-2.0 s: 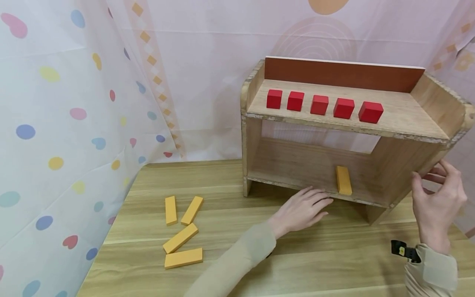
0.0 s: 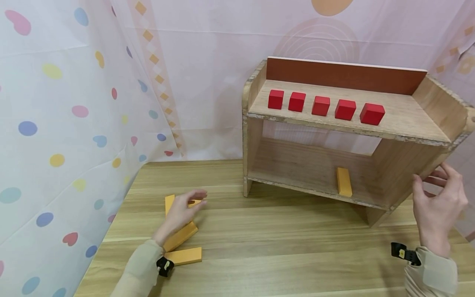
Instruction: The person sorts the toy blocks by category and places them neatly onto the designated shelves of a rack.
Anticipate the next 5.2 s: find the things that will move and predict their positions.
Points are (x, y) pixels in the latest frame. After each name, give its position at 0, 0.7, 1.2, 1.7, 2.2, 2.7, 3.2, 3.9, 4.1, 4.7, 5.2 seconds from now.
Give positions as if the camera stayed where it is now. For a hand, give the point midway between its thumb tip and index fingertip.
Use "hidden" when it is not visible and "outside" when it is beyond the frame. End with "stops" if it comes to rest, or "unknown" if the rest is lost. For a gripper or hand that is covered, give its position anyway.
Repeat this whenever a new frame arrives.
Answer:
yellow rectangular block: (195, 204) (193, 208) (195, 209) (198, 209) (202, 203) (212, 195) (233, 190) (268, 185) (273, 183) (286, 179) (296, 177)
left hand: (197, 197) (186, 205) (187, 208) (188, 206) (192, 202) (201, 196) (222, 191) (255, 186) (260, 185) (273, 183) (283, 187)

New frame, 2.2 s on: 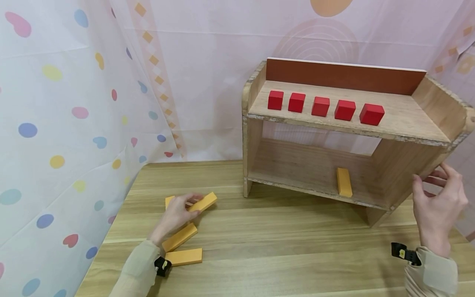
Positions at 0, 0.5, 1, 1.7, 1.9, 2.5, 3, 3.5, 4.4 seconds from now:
yellow rectangular block: (202, 204) (212, 196) (234, 190) (268, 186) (273, 184) (286, 180) (296, 177) (296, 177) (320, 177)
left hand: (192, 203) (201, 197) (222, 192) (255, 187) (260, 186) (273, 183) (283, 187) (281, 191) (308, 197)

